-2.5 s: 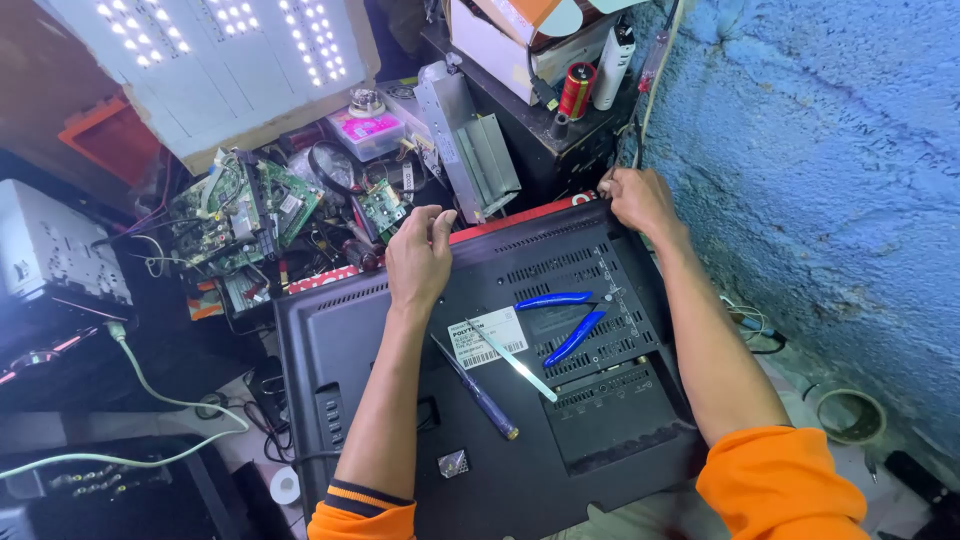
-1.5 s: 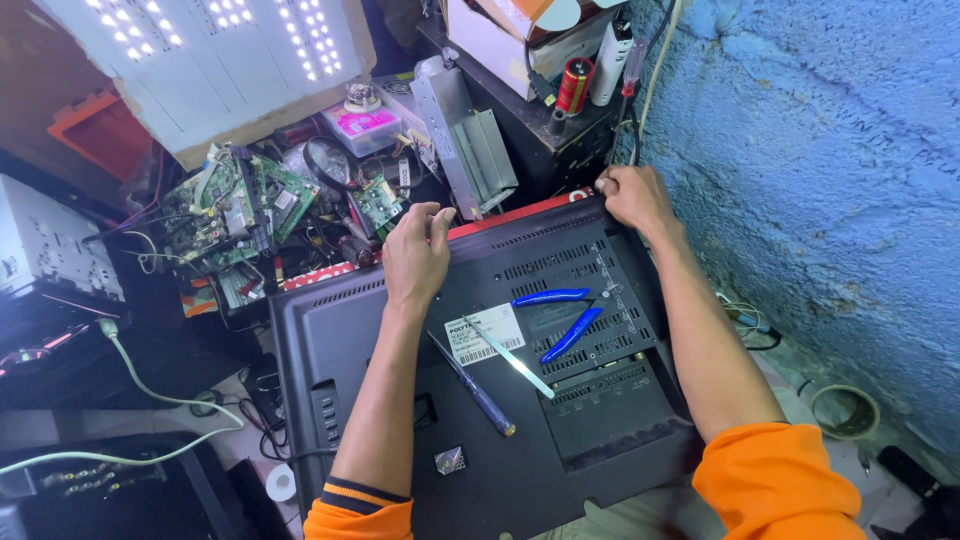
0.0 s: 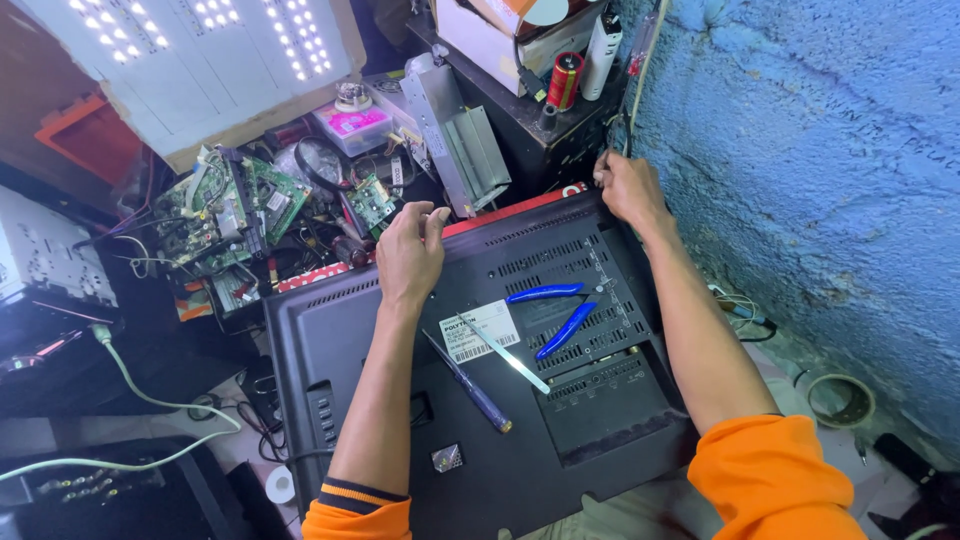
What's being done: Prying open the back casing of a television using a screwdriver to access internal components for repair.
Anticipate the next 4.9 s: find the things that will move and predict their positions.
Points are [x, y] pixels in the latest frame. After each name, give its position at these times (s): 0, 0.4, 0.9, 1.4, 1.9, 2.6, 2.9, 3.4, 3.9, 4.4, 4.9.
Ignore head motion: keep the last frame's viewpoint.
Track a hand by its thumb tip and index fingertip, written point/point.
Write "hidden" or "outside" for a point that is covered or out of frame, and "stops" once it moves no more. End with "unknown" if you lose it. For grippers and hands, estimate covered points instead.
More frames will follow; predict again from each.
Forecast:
long screwdriver with clear red handle: [630, 87] [635, 83] [664, 100] [669, 96] [682, 112] [720, 178] [740, 212] [774, 268] [790, 307] [816, 348] [809, 333]
right hand: [595, 174]/[598, 175] [597, 173]/[599, 175] [604, 175]/[606, 177] [612, 171]/[612, 174] [621, 187]/[622, 190] [655, 244]/[652, 244] [673, 275]/[669, 273] [691, 314]/[688, 311] [709, 349]/[704, 345] [718, 368]/[713, 367] [717, 365]/[719, 371]

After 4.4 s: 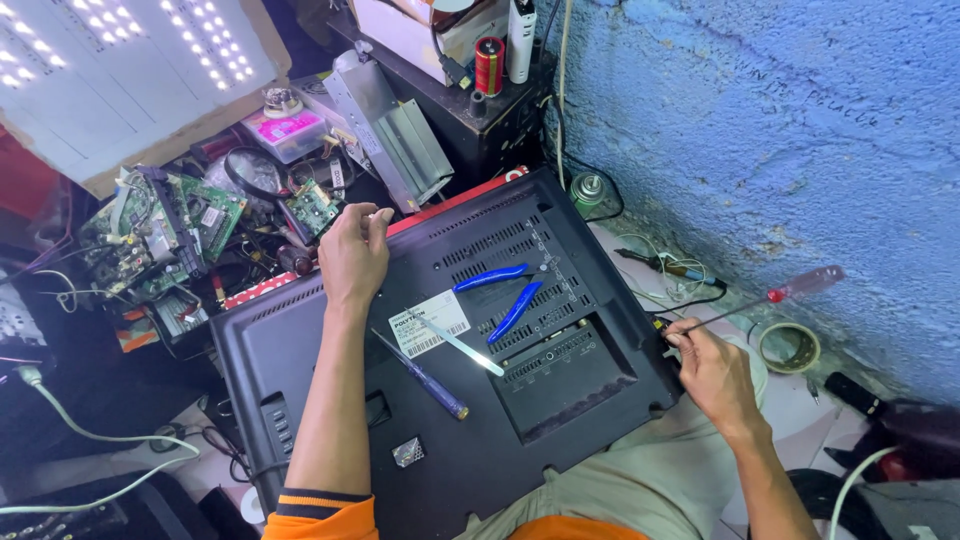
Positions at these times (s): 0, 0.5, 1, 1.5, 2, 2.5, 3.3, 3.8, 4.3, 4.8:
long screwdriver with clear red handle: [758, 303] [750, 290] [769, 298] [743, 298] [741, 301] hidden hidden [798, 294] [736, 296] [753, 308]
left hand: [387, 211]/[375, 210] [389, 212]/[375, 210] [387, 210]/[376, 213] [388, 211]/[376, 213] [674, 295]/[671, 215] [744, 313]/[835, 269] [716, 317]/[827, 254] [783, 324]/[828, 253] [727, 301]/[719, 303] [745, 321]/[734, 316]
right hand: [671, 334]/[667, 334] [669, 331]/[672, 337] [680, 335]/[672, 328] [671, 335]/[671, 331] [676, 335]/[670, 332] [672, 329]/[670, 329] [670, 380]/[671, 384] [664, 392]/[669, 396] [690, 436]/[697, 446] [690, 389]/[701, 403]

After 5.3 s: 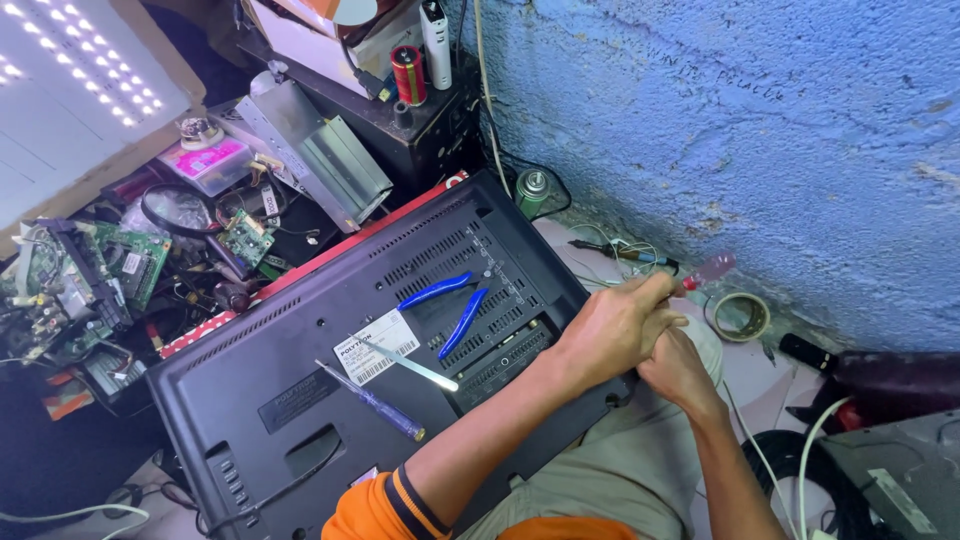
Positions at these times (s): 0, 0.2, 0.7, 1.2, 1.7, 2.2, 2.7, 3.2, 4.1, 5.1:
long screwdriver with clear red handle: [682, 287] [675, 287] [668, 296] [664, 281] [671, 281] [665, 274] [664, 270] [668, 276] [695, 304] [693, 298]
left hand: [681, 316]/[675, 298] [664, 309]/[652, 309] [661, 315]/[659, 305] [652, 306]/[653, 301] [655, 310]/[654, 304] [657, 305]/[652, 298] [655, 301]/[652, 292] [660, 305]/[656, 298] [673, 328]/[670, 325] [669, 321]/[669, 317]
right hand: [637, 348]/[654, 361] [631, 345]/[649, 360] [634, 344]/[649, 365] [627, 338]/[627, 335] [635, 340]/[625, 329] [633, 339]/[624, 339] [633, 334]/[635, 337] [642, 336]/[634, 334] [642, 342]/[645, 349] [642, 343]/[645, 342]

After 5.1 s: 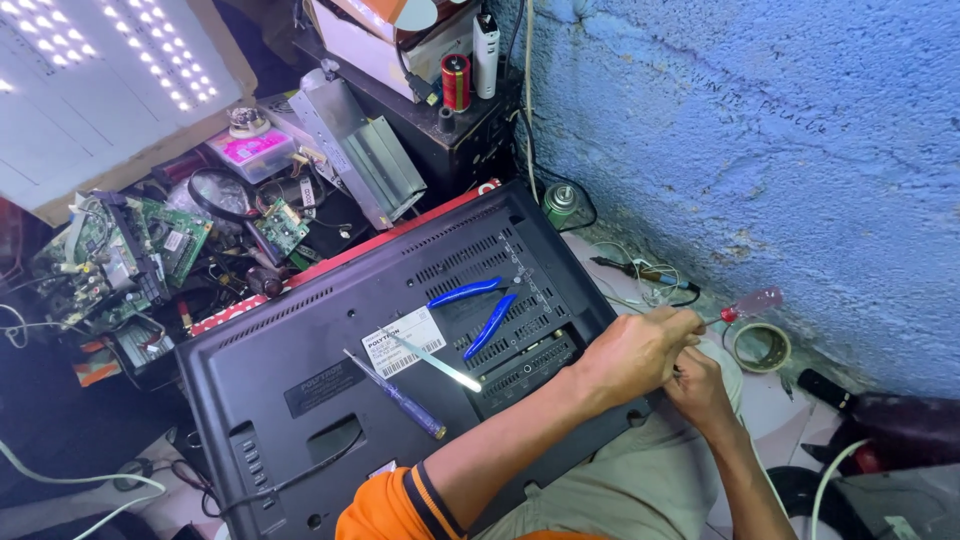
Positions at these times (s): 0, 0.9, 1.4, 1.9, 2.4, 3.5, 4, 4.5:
long screwdriver with clear red handle: [717, 320] [722, 325] [710, 324] [712, 311] hidden [729, 298] hidden hidden
left hand: [695, 338]/[695, 333] [697, 345]/[690, 344] [693, 340]/[684, 338] [746, 336]/[749, 266] [716, 343]/[808, 291] [739, 307]/[799, 273] [785, 310]/[826, 260] [728, 309]/[812, 252]
right hand: [659, 362]/[662, 362] [663, 361]/[665, 367] [663, 367]/[674, 376] [670, 364]/[686, 378] [671, 390]/[686, 403] [680, 408]/[694, 421] stops

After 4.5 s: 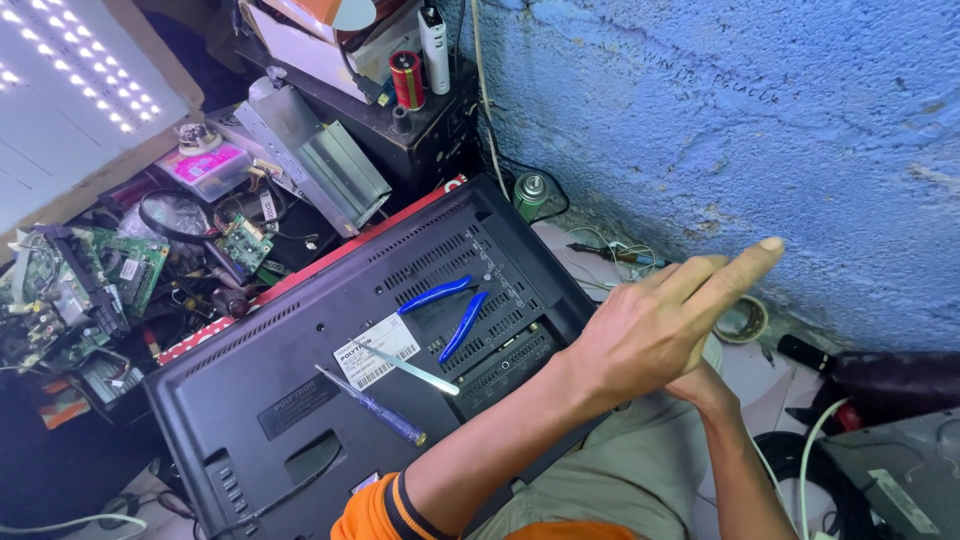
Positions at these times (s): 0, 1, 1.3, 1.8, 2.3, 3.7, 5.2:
long screwdriver with clear red handle: hidden hidden [539, 244] [337, 247] [356, 278] [370, 323] [365, 327]
left hand: [694, 310]/[770, 249] [713, 282]/[738, 233] [535, 179]/[498, 122] [263, 215]/[219, 200] [280, 242]/[278, 241] [351, 296]/[334, 314] [350, 296]/[330, 317]
right hand: [669, 395]/[685, 408] [654, 334]/[671, 346] [615, 332]/[609, 323] [542, 304]/[535, 303] [423, 268]/[420, 267] [379, 292]/[379, 294] [375, 289]/[372, 295]

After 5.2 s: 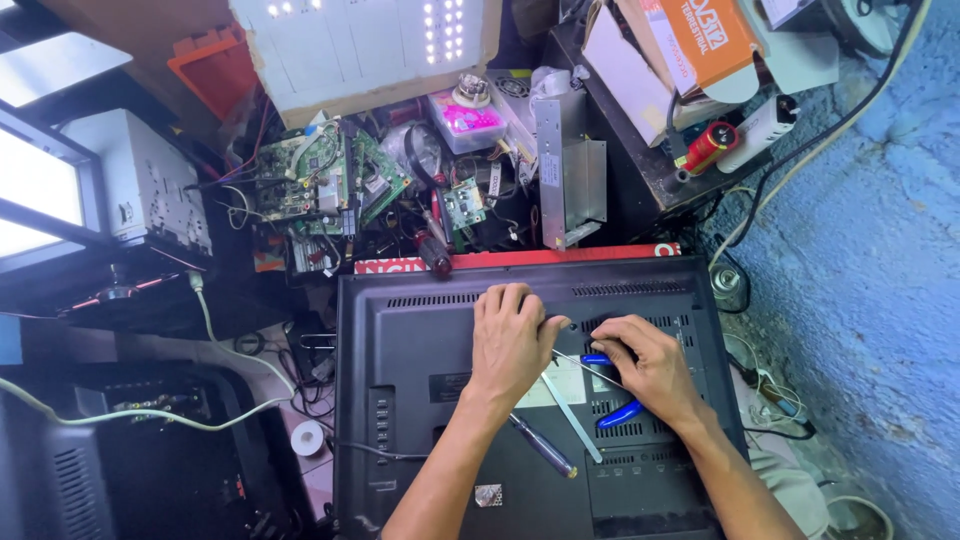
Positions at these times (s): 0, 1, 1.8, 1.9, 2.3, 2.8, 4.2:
long screwdriver with clear red handle: [561, 355] [565, 358] [563, 360] [563, 361] [566, 363] [567, 363] [579, 369]
right hand: [596, 335]/[591, 338] [611, 338]/[608, 339] [599, 348]/[605, 349] [600, 345]/[609, 347] [612, 337]/[608, 340] [608, 348]/[604, 350] [630, 316]/[622, 310]

